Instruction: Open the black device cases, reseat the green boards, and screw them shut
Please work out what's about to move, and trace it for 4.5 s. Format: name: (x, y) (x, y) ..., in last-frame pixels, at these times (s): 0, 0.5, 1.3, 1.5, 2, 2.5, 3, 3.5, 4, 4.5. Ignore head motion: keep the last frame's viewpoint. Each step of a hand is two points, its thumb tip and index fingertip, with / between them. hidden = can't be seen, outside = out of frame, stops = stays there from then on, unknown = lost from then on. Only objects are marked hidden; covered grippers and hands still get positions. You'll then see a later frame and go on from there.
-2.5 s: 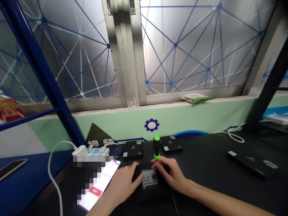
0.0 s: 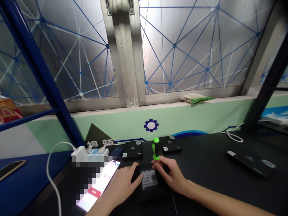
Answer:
lime-green and black screwdriver: (156, 155) (155, 154) (167, 153) (167, 150) (177, 162) (177, 175) stops
black device case: (150, 183) (150, 182) (150, 182) (150, 182) (150, 182) (150, 182) (150, 182) (149, 182) (149, 177) (148, 173)
right hand: (156, 164)/(153, 166) (156, 165)/(154, 167) (161, 157)/(163, 167) (163, 152)/(167, 166) (174, 160)/(186, 171) (175, 170)/(184, 179) (170, 164)/(185, 179) (159, 169)/(155, 162) (156, 173)/(153, 159) (155, 173)/(153, 162)

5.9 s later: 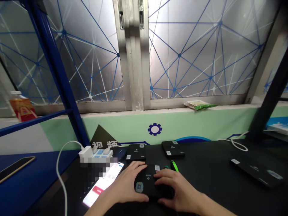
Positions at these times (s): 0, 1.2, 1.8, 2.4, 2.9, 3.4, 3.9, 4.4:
black device case: (151, 182) (145, 187) (148, 183) (155, 180) (157, 175) (158, 168) (156, 160) (154, 153)
left hand: (146, 202)/(149, 167) (146, 180)/(135, 174) (145, 174)/(130, 182) (146, 172)/(135, 185) (144, 173)/(141, 181) (143, 175)/(146, 171) (142, 177)/(146, 174) (142, 178)/(147, 173)
right hand: (163, 205)/(155, 187) (168, 185)/(164, 186) (167, 186)/(163, 187) (162, 191)/(156, 178) (158, 192)/(152, 174) (161, 177)/(155, 166) (160, 167)/(153, 161) (157, 159)/(152, 154)

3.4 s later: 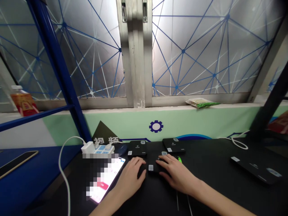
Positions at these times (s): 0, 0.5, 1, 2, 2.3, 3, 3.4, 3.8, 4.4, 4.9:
black device case: (159, 164) (157, 156) (155, 149) (155, 146) stops
black device case: (174, 146) (174, 146) (174, 146) (174, 147) (173, 146) (173, 146) (158, 178) (156, 184) (162, 181) (162, 180)
left hand: (144, 170)/(147, 166) (143, 172)/(147, 169) (144, 173)/(148, 168) (145, 173)/(148, 168) (144, 173)/(148, 168) (141, 170)/(143, 164) (137, 165)/(142, 163) (136, 165)/(141, 161) (138, 167)/(141, 161) (141, 167)/(145, 163)
right hand: (162, 172)/(156, 162) (160, 163)/(154, 157) (158, 155)/(153, 150) (169, 153)/(167, 144) (171, 158)/(166, 140) (168, 157)/(164, 136) (152, 207)/(144, 163) outside/(144, 167) (156, 201)/(151, 165) (170, 205)/(156, 167)

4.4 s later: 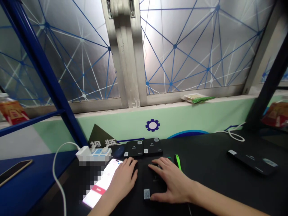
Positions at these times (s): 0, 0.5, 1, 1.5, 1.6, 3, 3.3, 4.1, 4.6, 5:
black device case: (158, 182) (159, 182) (158, 180) (156, 178) (156, 177) (153, 170) (151, 172) (152, 177) stops
left hand: (136, 169)/(139, 163) (138, 169)/(142, 165) (147, 178)/(146, 167) (146, 181)/(143, 165) (145, 180)/(143, 163) (145, 167)/(141, 171) (144, 168)/(144, 167) (146, 198)/(149, 166) (146, 174)/(148, 167) (146, 170)/(148, 163)
right hand: (153, 205)/(148, 167) (167, 206)/(153, 168) (167, 205)/(155, 168) (162, 184)/(156, 156) (162, 179)/(157, 155) (166, 172)/(160, 163) (167, 174)/(161, 168) (167, 197)/(162, 185) (173, 157)/(178, 160) (175, 160)/(184, 162)

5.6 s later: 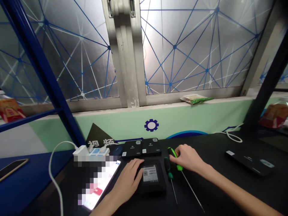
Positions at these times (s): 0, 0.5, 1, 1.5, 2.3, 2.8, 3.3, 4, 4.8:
lime-green and black screwdriver: (179, 167) (176, 144) (166, 149) (152, 148) (158, 149) stops
right hand: (172, 156)/(183, 160) (182, 136)/(181, 144) (171, 145)/(169, 148) (152, 147)/(158, 149) (154, 155)/(156, 158) (154, 155)/(152, 159) (154, 155)/(152, 159) (155, 157)/(155, 162) (153, 159)/(156, 159)

